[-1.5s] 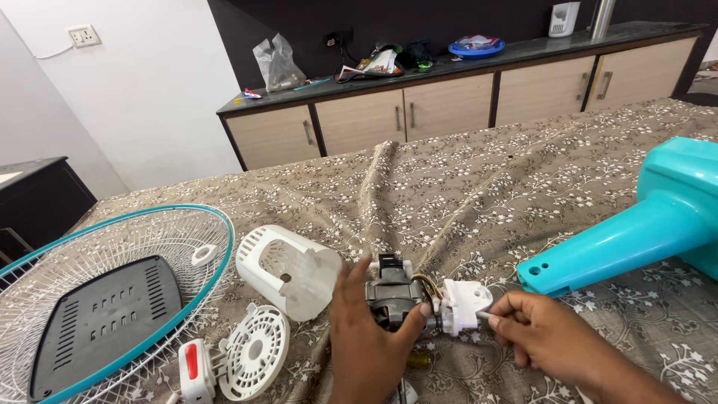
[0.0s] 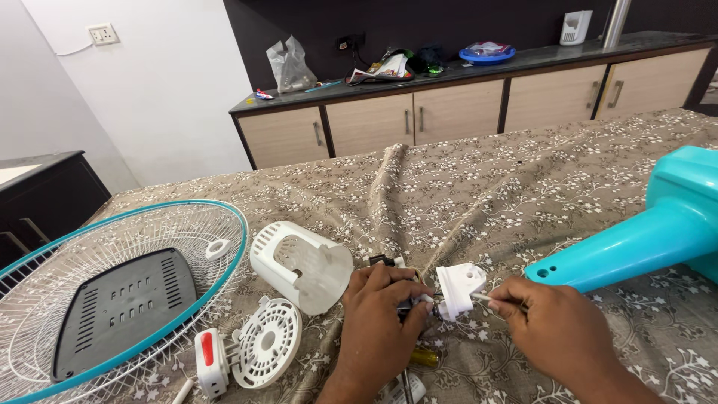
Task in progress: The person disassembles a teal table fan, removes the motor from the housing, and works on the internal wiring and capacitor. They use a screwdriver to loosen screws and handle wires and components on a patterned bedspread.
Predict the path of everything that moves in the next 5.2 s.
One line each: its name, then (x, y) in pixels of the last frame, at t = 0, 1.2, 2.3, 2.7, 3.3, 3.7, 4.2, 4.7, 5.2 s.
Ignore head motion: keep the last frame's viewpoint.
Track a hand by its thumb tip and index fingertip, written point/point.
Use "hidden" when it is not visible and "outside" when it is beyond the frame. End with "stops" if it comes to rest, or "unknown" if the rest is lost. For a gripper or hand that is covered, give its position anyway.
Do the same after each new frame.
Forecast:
metal fan motor with white bracket and cord: (398, 290) (410, 304) (404, 297) stops
yellow screwdriver: (423, 357) (423, 357) (423, 357) (423, 357) (423, 357) (423, 357) (329, 391) outside outside
small white capacitor: (404, 391) (404, 391) outside outside outside outside outside outside outside
left hand: (422, 306)/(424, 295) (390, 310)/(379, 284) outside outside outside outside outside outside outside
right hand: (490, 304)/(497, 300) (468, 391)/(467, 370) (463, 386)/(465, 368) (468, 364)/(472, 348) (412, 383)/(411, 342) (393, 386)/(370, 337) (361, 392)/(330, 359) outside/(237, 396) (515, 308)/(517, 289)

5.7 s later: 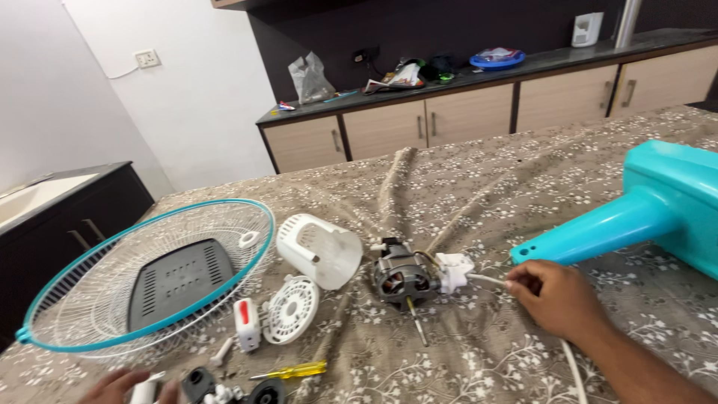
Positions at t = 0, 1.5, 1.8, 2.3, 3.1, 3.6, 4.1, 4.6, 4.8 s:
metal fan motor with white bracket and cord: (403, 276) (407, 277) (409, 283) (443, 304) (442, 295) (459, 276) (462, 269) (463, 270) (476, 272)
white plastic motor cover: (320, 250) (320, 250) (320, 250) (320, 250) (320, 250) (320, 250) (365, 240) (372, 256) (403, 256)
left hand: (176, 392)/(152, 392) (418, 292)/(386, 260) (418, 300)/(388, 261) (450, 315)/(431, 268) (363, 264)/(332, 242) (319, 268)/(315, 241) (367, 266)/(352, 251) (351, 297)/(333, 277) (378, 307)/(356, 282)
right hand: (506, 284)/(514, 279) (586, 240)/(591, 243) (546, 264)/(577, 242) (483, 361)/(472, 288) (492, 351)/(472, 319) (496, 325)/(484, 322) (498, 319)/(486, 324) (488, 312)/(490, 324) (486, 315)/(486, 320)

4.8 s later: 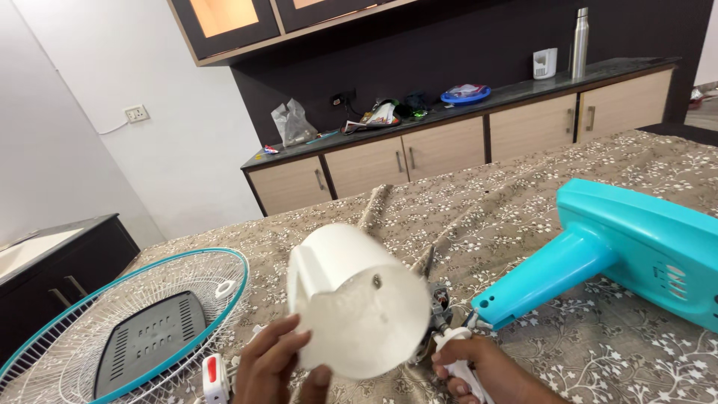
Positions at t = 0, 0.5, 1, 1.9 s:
metal fan motor with white bracket and cord: (435, 312) (385, 376) (400, 332) (431, 295)
white plastic motor cover: (357, 303) (371, 296) (315, 306) (345, 327)
left hand: (320, 362)/(302, 336) (335, 330)/(321, 308) (308, 340)/(292, 327) (364, 374)/(324, 326)
right hand: (441, 357)/(443, 363) (423, 398)/(424, 348) (439, 389)/(433, 358) (492, 353)/(417, 347)

